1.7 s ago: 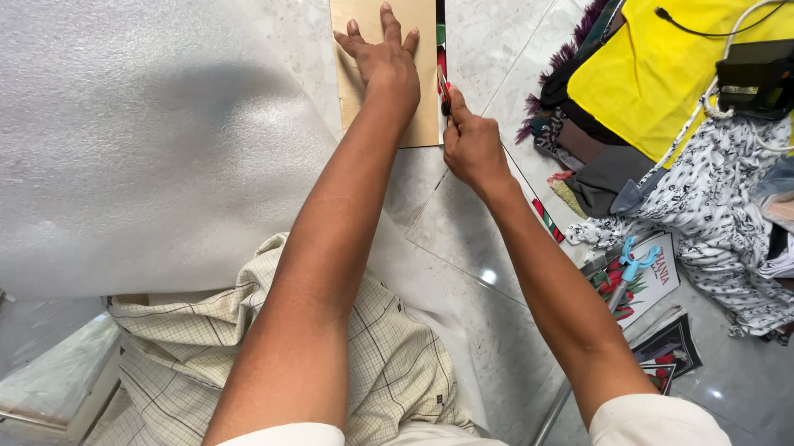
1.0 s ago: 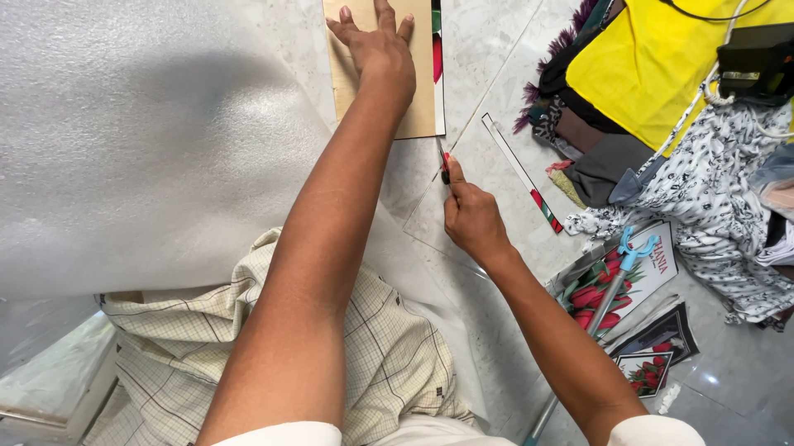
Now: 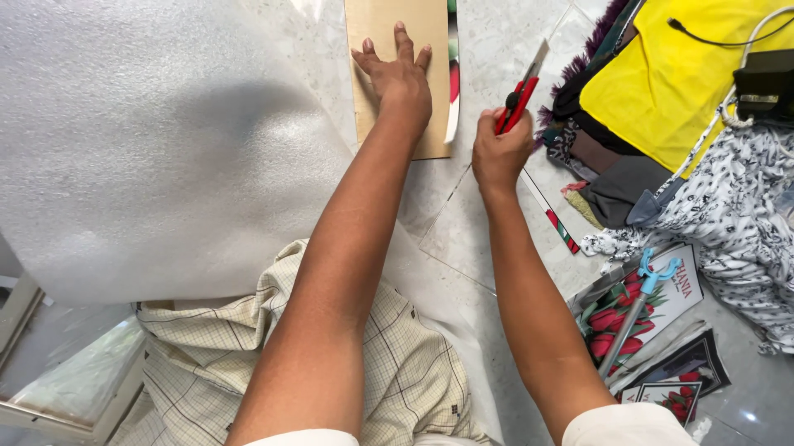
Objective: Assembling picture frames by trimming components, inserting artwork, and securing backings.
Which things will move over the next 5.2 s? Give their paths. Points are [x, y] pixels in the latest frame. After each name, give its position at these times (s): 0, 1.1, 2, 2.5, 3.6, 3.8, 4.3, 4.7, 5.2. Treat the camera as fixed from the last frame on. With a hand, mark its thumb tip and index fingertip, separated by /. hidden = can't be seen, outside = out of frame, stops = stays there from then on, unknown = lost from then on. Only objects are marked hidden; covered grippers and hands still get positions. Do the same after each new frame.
tan backing board: [398, 64] [394, 65] [392, 59] [398, 64] [406, 46] [409, 50] [415, 51] [414, 62] [414, 63]
red utility knife: [520, 94] [446, 10] [487, 73] [517, 26] [454, 83] [464, 86] [469, 90] [476, 84] [487, 89]
red tulip print: [450, 77] [450, 77] hidden hidden hidden [365, 15] hidden hidden hidden
narrow tulip print strip: [455, 82] [455, 82] [446, 73] [464, 25] [497, 66] stops
left hand: [411, 99]/[422, 43] [411, 96]/[418, 46] [404, 98]/[416, 46] [407, 98]/[423, 51] [401, 106]/[351, 76] [395, 101]/[363, 94] [401, 102]/[371, 96] [400, 94]/[370, 93] [397, 86]/[391, 77]
right hand: [491, 111]/[497, 116] [456, 24]/[449, 7] [446, 91]/[494, 76] [467, 34]/[525, 28] [417, 112]/[451, 112] [426, 116]/[457, 116] [431, 116]/[453, 119] [441, 109]/[459, 116] [459, 95]/[459, 110]

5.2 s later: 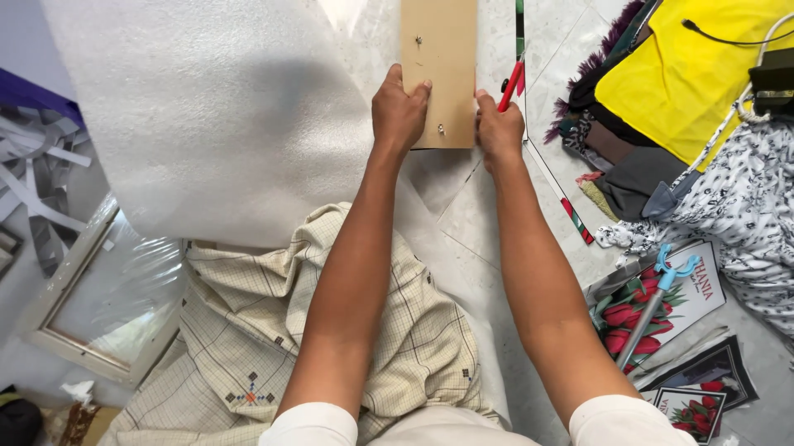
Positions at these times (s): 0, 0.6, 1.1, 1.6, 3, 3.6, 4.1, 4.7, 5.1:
tan backing board: [439, 64] [148, 124] outside outside outside outside outside outside outside
red utility knife: [511, 84] [437, 163] [406, 129] [258, 69] [205, 102] stops
red tulip print: hidden [268, 71] [130, 191] [17, 196] outside outside outside outside outside
white foam sheet: [211, 124] [211, 124] [228, 98] [140, 88] [226, 55] stops
left hand: [422, 86]/[417, 79] [164, 151]/[138, 149] [33, 288]/[17, 290] outside outside outside outside outside outside
right hand: [484, 92]/[485, 108] [409, 184]/[425, 178] [382, 162]/[398, 160] [252, 118]/[261, 138] outside outside outside [8, 17]/outside outside

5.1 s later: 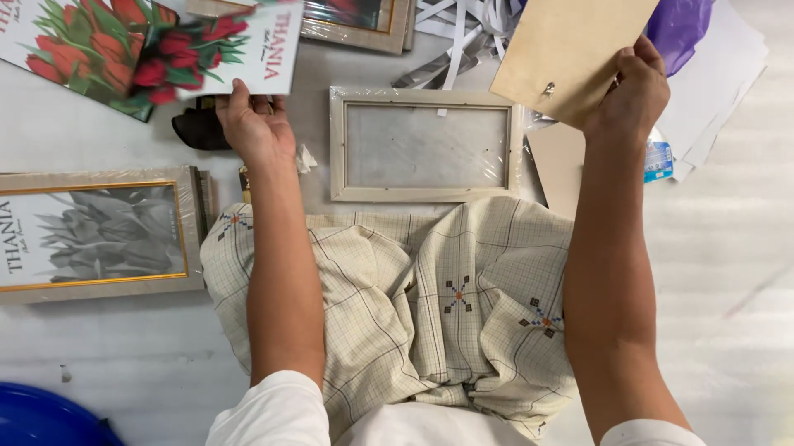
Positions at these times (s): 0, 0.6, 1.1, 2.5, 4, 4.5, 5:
tan backing board: [573, 43] [600, 45] [602, 33] [627, 6] stops
red tulip print: [217, 52] [255, 34] [297, 4] stops
small white tissue wad: [305, 159] [305, 159] [315, 157] [447, 173] [370, 174] [380, 133] [400, 93]
left hand: [235, 83]/[226, 76] [257, 81]/[237, 74] [312, 138]/[306, 110] [419, 167]/[406, 148] [351, 129]/[349, 116] [363, 129]/[354, 114] [360, 124]/[351, 111]
right hand: [627, 58]/[632, 33] [645, 74]/[654, 42] [618, 54]/[617, 55] [451, 170]/[449, 161] [384, 179]/[379, 175] [393, 130]/[391, 129] [417, 93]/[413, 95]

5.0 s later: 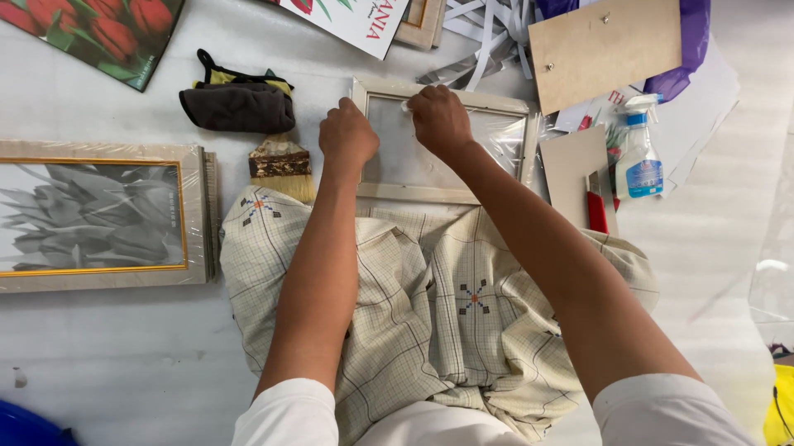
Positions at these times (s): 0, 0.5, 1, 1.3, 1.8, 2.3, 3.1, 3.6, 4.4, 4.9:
small white tissue wad: [407, 107] [422, 147] [435, 183] [436, 190] hidden hidden [513, 130] [498, 140] [475, 157] [456, 119]
left hand: [359, 132]/[349, 117] [361, 136]/[351, 120] [362, 135]/[352, 120] [408, 151]/[411, 131] [415, 173]/[412, 148] [421, 177]/[416, 148] [417, 176]/[411, 150] [412, 166]/[410, 144] [415, 151]/[399, 129] [363, 136]/[352, 116]
right hand: [418, 108]/[413, 109] [427, 169]/[424, 169] [442, 183]/[436, 181] [447, 187]/[440, 182] [463, 171]/[459, 172] [489, 137]/[489, 134] [515, 135]/[513, 132] [504, 172]/[504, 170] [479, 156]/[479, 157] [462, 119]/[456, 117]

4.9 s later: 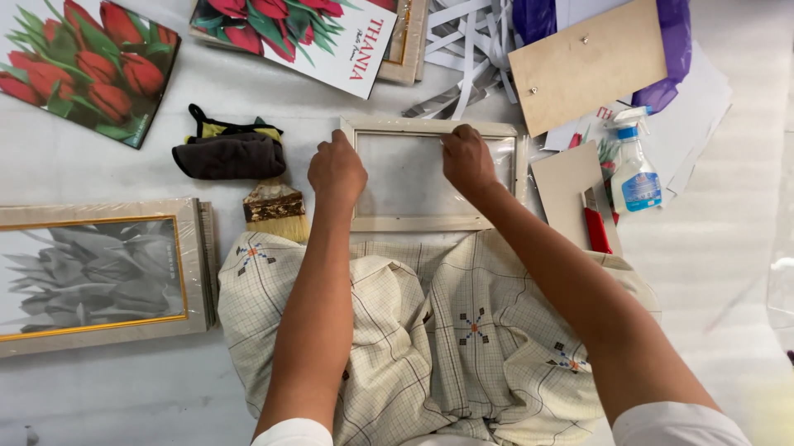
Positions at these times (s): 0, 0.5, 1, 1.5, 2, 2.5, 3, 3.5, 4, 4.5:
red tulip print: [295, 35] [295, 35] [295, 35] [295, 35] [295, 35] [295, 35] [295, 35] [295, 35] [302, 16] [325, 11]
left hand: [350, 167]/[339, 148] [347, 166]/[341, 147] [345, 165]/[340, 145] [343, 163]/[339, 148] [345, 173]/[336, 145] [346, 174]/[333, 143] [350, 170]/[332, 147] [358, 156]/[325, 143] [368, 101]/[338, 82] [377, 104]/[348, 64]
right hand: [447, 143]/[442, 141] [396, 161]/[399, 162] [393, 206]/[391, 208] [440, 201]/[444, 205] [482, 167]/[482, 165] [389, 166]/[387, 163] [501, 171]/[504, 173] [513, 175]/[510, 156] [474, 165]/[475, 153] [454, 164]/[456, 151]

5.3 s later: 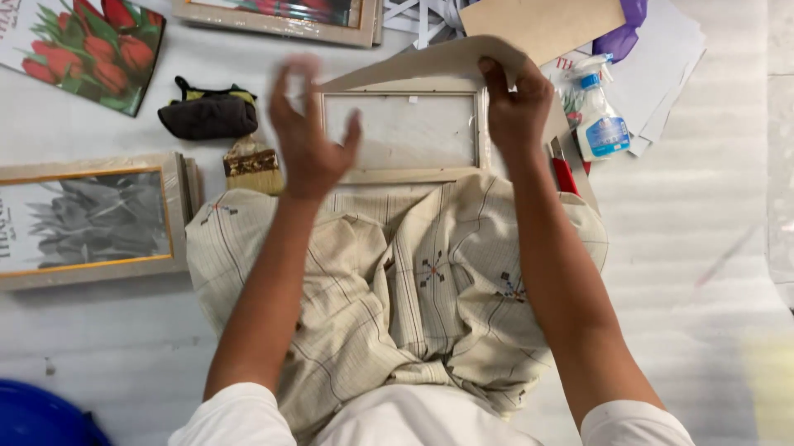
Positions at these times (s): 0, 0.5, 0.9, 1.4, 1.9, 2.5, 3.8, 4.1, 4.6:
red tulip print: [428, 62] [404, 125] [401, 137] [402, 135] [402, 135] [400, 138] stops
left hand: [358, 106]/[309, 64] [340, 143]/[312, 118] [350, 138]/[319, 100] [387, 157]/[372, 113] [390, 146]/[361, 108] [386, 155]/[355, 101] [353, 154]/[316, 114] [349, 155]/[319, 117] [353, 160]/[327, 121]
right hand: [483, 64]/[485, 52] [454, 121]/[469, 116] [475, 145]/[475, 131] [470, 140]/[476, 119] [469, 137]/[477, 105] [440, 157]/[463, 104] [443, 166]/[464, 115] [454, 159]/[468, 116] [440, 140]/[468, 102]

